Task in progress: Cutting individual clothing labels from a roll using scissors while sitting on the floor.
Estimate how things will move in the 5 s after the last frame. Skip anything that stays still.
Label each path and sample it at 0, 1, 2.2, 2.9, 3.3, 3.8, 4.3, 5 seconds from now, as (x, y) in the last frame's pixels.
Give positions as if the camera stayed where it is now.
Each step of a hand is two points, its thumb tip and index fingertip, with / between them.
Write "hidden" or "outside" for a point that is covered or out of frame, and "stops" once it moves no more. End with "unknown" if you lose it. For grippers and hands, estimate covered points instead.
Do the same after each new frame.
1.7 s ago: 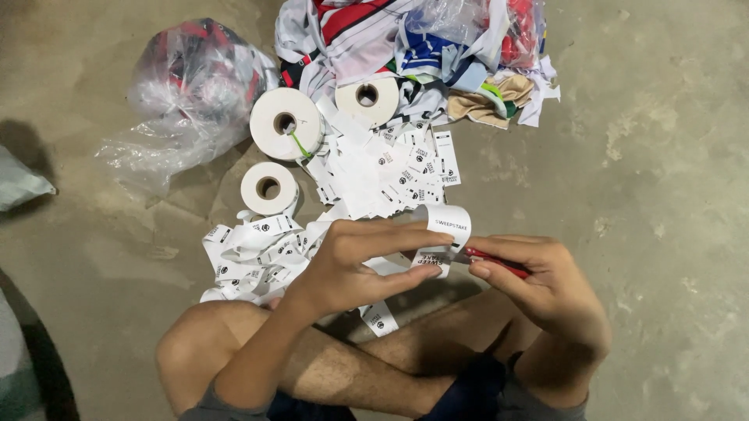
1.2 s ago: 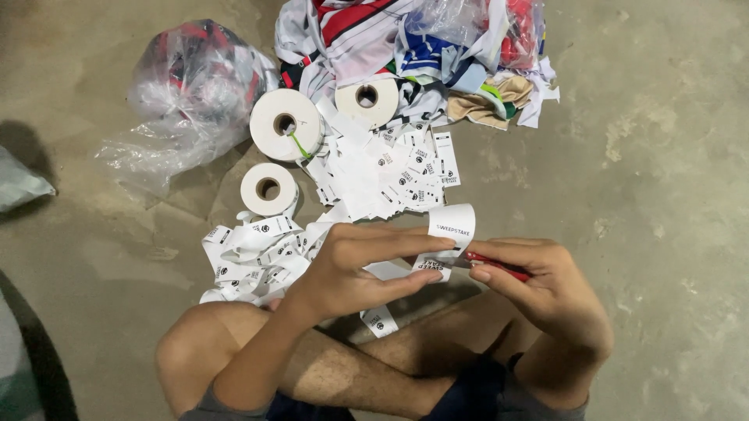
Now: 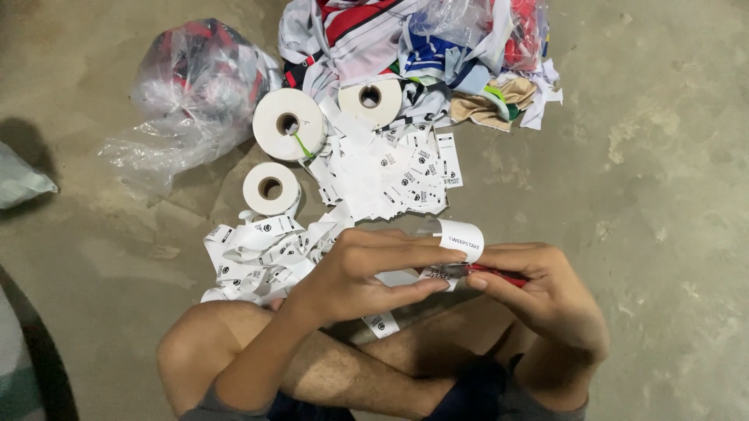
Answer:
red thread snips: (482, 272) (489, 276) (503, 205) (549, 198) (500, 225) (488, 224) (483, 247) (484, 255)
long white printed label strip: (442, 269) (444, 268) (419, 226) (444, 229) (433, 231) (425, 223) (426, 226) (437, 241)
left hand: (446, 287)/(457, 254) (444, 288)/(458, 250) (423, 224)/(407, 188) (452, 247)/(466, 219) (441, 253)/(452, 205) (433, 237)/(439, 200) (433, 244)/(441, 204) (445, 262)/(459, 227)
right hand: (470, 280)/(451, 275) (472, 279)/(451, 273) (443, 239)/(498, 239) (493, 194)/(524, 226) (455, 247)/(459, 242) (509, 224)/(467, 223) (489, 252)/(470, 238) (482, 257)/(459, 247)

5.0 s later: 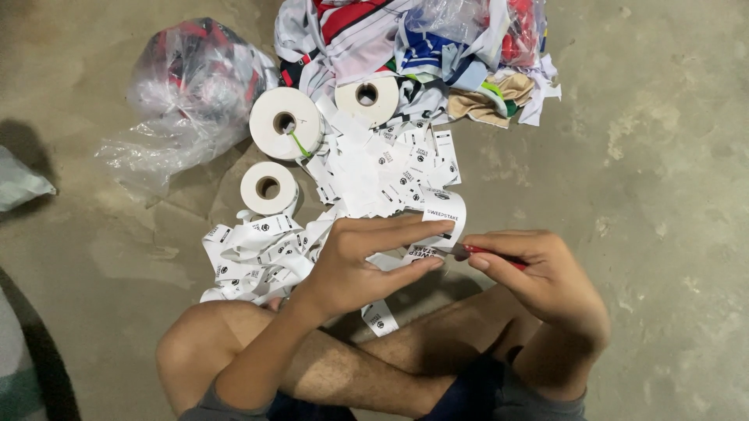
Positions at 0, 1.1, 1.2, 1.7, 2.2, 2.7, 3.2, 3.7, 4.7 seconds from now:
red thread snips: (480, 253) (477, 259) (477, 260) (492, 267) (488, 230) (467, 216) (546, 193) (475, 230) (480, 245)
long white printed label strip: (432, 240) (438, 251) (437, 252) (439, 257) (349, 257) (408, 226) (447, 220) (415, 211) (426, 235)
left hand: (438, 260)/(452, 225) (442, 270)/(457, 232) (443, 270)/(459, 232) (445, 273)/(461, 235) (373, 201)/(337, 142) (421, 224)/(395, 157) (449, 244)/(457, 196) (421, 228)/(425, 189) (436, 249)/(448, 216)
right hand: (478, 255)/(454, 245) (468, 255)/(442, 249) (468, 255)/(439, 251) (461, 260)/(436, 253) (503, 237)/(484, 242) (419, 250)/(456, 243) (470, 203)/(529, 222) (474, 232)/(456, 228) (462, 249)/(444, 234)

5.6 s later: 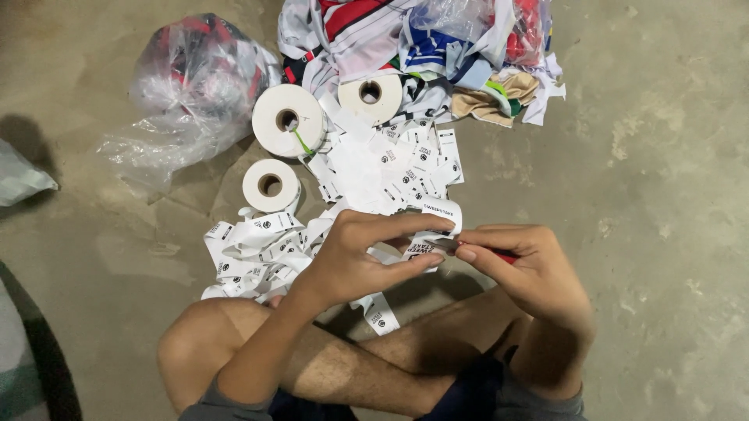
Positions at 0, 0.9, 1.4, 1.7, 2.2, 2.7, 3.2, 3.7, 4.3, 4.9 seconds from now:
red thread snips: (482, 250) (487, 254) (491, 259) (491, 257) (502, 163) (458, 194) (579, 185) (557, 187) (489, 237) (496, 242)
long white printed label strip: (428, 241) (433, 245) (435, 249) (432, 248) (408, 237) (391, 212) (470, 217) (460, 206) (420, 217) (423, 231)
left hand: (442, 257)/(453, 221) (448, 263)/(462, 227) (450, 271)/(464, 233) (445, 268)/(465, 224) (422, 249)/(443, 201) (411, 211)/(399, 173) (455, 252)/(466, 220) (452, 243)/(467, 231) (434, 233)/(440, 194) (440, 244)/(450, 212)
right hand: (462, 249)/(441, 241) (460, 251)/(436, 245) (460, 256)/(440, 252) (455, 251)/(439, 257) (448, 169)/(492, 187) (417, 218)/(457, 214) (502, 177)/(544, 215) (482, 169)/(519, 213) (481, 240)/(465, 230) (490, 247)/(473, 232)

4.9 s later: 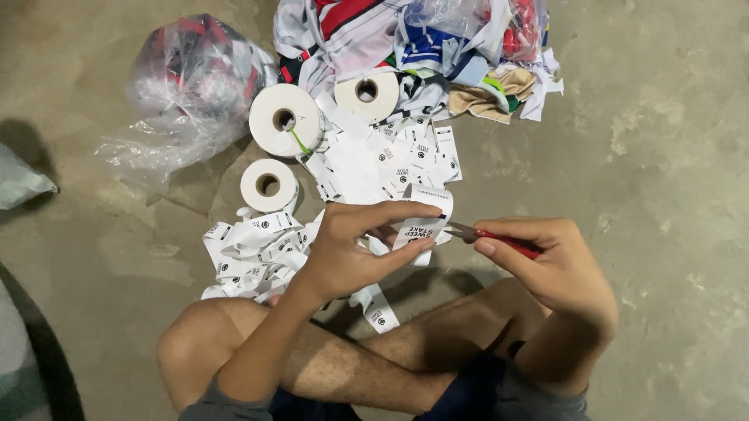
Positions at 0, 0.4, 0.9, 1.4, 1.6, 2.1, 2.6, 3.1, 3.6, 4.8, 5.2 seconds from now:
red thread snips: (491, 239) (485, 247) (484, 247) (484, 247) (482, 247) (480, 249) (480, 252) (482, 252) (482, 253) (437, 188) (369, 271)
long white printed label strip: (419, 228) (425, 237) (425, 240) (425, 240) (425, 240) (426, 245) (430, 249) (430, 251) (429, 251) (338, 270) (346, 292)
left hand: (434, 241)/(443, 209) (437, 248)/(449, 220) (437, 252)/(449, 221) (438, 253)/(446, 222) (437, 253)/(449, 225) (442, 259)/(456, 227) (443, 263)/(457, 234) (443, 264)/(458, 236) (446, 263)/(461, 232) (376, 202)/(357, 176) (347, 262)/(339, 246)
right hand: (486, 243)/(469, 229) (471, 251)/(453, 237) (469, 252)/(453, 236) (466, 251)/(448, 241) (469, 252)/(450, 240) (463, 253)/(444, 245) (460, 256)/(439, 248) (455, 254)/(436, 250) (455, 257)/(437, 249) (425, 181)/(431, 168) (341, 315)/(359, 265)

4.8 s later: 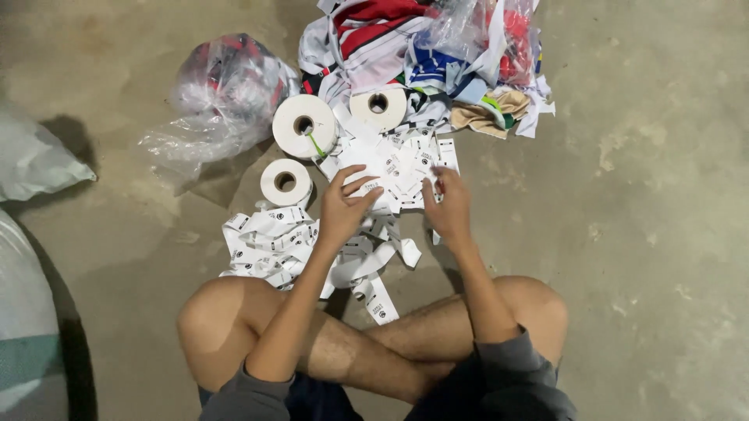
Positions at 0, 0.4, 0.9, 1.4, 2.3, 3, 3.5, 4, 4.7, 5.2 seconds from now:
red thread snips: (438, 187) (373, 262) (421, 188) (467, 161) (482, 198) (519, 171) (508, 214) (415, 263) (471, 228) (411, 257)
long white printed label strip: (345, 251) (351, 274) (350, 225) (374, 208) (377, 238) (396, 181) (396, 212) (370, 233) (427, 258) (375, 244)
left hand: (383, 191)/(367, 169) (353, 249)/(347, 235) (375, 285)/(356, 268) (349, 246)/(312, 202) (310, 189)/(291, 169) (312, 171)/(317, 157) (305, 192)/(308, 188) (332, 200)/(314, 183) (427, 289)/(424, 286) (362, 215)/(376, 210)
right hand: (427, 180)/(432, 169) (345, 301)/(364, 257) (403, 195)/(417, 199) (444, 169)/(453, 170) (453, 206)/(475, 217) (491, 170)/(506, 183) (488, 221)/(500, 222) (404, 276)/(412, 261) (446, 224)/(461, 235) (387, 271)/(415, 265)

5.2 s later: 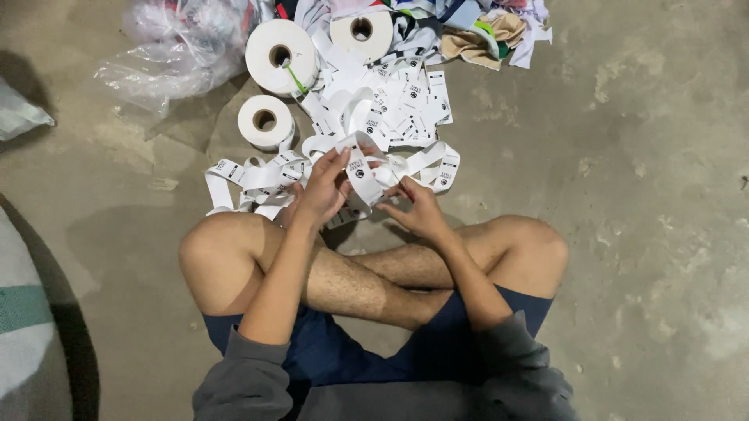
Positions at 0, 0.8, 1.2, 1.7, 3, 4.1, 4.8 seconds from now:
red thread snips: (400, 193) (427, 179) (494, 108) (408, 106) (485, 56) (408, 167) (549, 71)
long white printed label strip: (363, 175) (359, 176) (380, 168) (370, 160) (366, 144) (339, 154) (375, 122)
left hand: (349, 148)/(362, 143) (335, 156)/(357, 171) (368, 179)/(359, 202) (346, 148)/(315, 125) (278, 150)/(286, 142) (305, 136)/(331, 135) (290, 140)/(297, 119)
right hand: (377, 208)/(405, 201) (404, 200)/(422, 175) (451, 118)/(480, 130) (391, 118)/(404, 115) (435, 69)/(470, 77) (384, 151)/(385, 162) (490, 64)/(518, 95)

